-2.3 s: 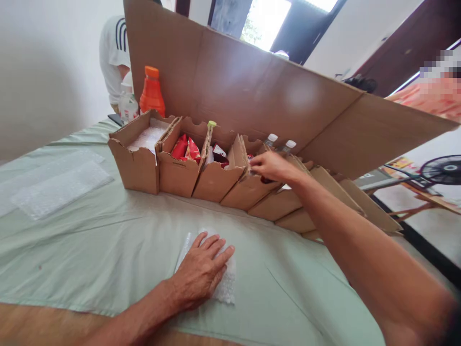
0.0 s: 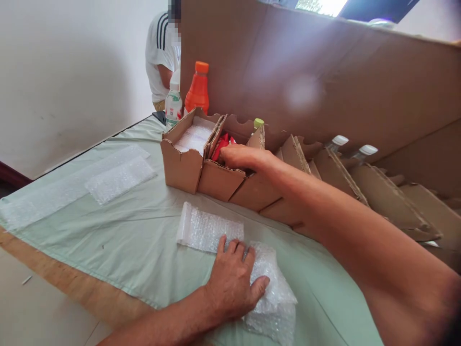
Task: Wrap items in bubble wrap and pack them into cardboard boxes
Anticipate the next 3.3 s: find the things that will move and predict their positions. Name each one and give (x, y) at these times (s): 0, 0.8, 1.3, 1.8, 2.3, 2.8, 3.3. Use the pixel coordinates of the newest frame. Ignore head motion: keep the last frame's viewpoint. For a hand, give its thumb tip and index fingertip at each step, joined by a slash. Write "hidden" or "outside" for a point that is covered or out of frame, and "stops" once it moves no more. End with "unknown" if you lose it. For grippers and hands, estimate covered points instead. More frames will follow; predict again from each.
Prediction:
bundle of bubble wrap pieces: (268, 293) (268, 293) (268, 293) (268, 293) (261, 279) (106, 177) (104, 167)
left hand: (269, 280)/(255, 253) (230, 262)/(228, 243) (233, 260)/(229, 242) (212, 238)/(207, 217) (253, 278)/(236, 234) (99, 174)/(80, 152) (98, 172)/(70, 153)
right hand: (226, 165)/(222, 167) (239, 158)/(229, 160) unknown

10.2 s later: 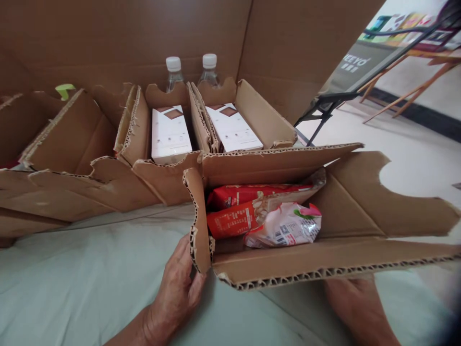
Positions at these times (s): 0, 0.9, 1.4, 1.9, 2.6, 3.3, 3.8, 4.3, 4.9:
cardboard box with snack packets: (310, 219) (260, 189) stops
left hand: (202, 262)/(212, 239) (215, 329)/(206, 270) unknown
right hand: (311, 254)/(316, 267) (294, 259)/(301, 231) unknown

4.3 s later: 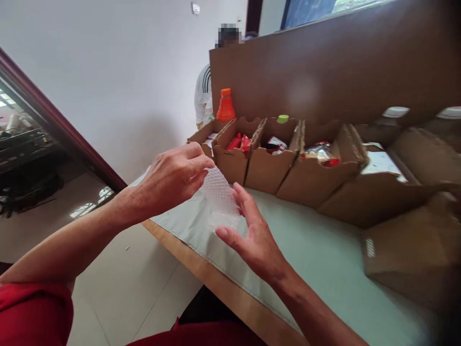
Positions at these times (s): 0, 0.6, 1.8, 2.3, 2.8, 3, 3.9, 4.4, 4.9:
bubble wrap strip: (220, 197) (271, 256) (276, 255) (279, 254) (272, 254) (272, 254) (285, 267) (302, 269) (288, 252)
left hand: (206, 169)/(213, 169) (232, 217)/(236, 217) (238, 234)/(244, 224) (242, 237)/(242, 223) (172, 242)/(173, 226) (182, 214)/(182, 201) (237, 237)/(233, 238) (289, 231)/(300, 218) (262, 281)/(276, 271)
right hand: (213, 224)/(232, 182) (308, 253)/(302, 241) (327, 273)/(317, 256) unknown

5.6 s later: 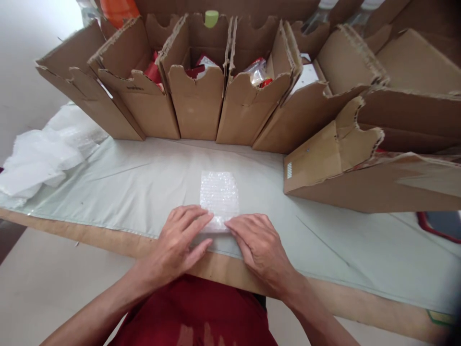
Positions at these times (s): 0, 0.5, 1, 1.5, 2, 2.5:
bubble wrap strip: (219, 204) (221, 205) (218, 223) (243, 232) (302, 243) hidden
cardboard box with snack packets: (375, 156) (375, 156) (375, 156) (375, 156) (375, 156) outside
left hand: (207, 231)/(215, 215) (206, 214)/(211, 200) (219, 232)/(216, 222) (247, 230)/(238, 215) (266, 233)/(257, 225) (385, 195)/(427, 202)
right hand: (235, 227)/(221, 225) (234, 232)/(223, 224) (231, 239)/(221, 228) (257, 247)/(254, 222) (353, 253)/(355, 243) unknown

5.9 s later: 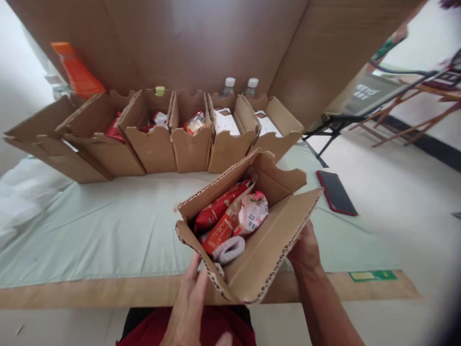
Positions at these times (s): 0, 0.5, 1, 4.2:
cardboard box with snack packets: (245, 226) (293, 213) (331, 203) (311, 137)
left hand: (230, 326)/(208, 265) (227, 274)/(235, 244) (285, 237)/(293, 208) unknown

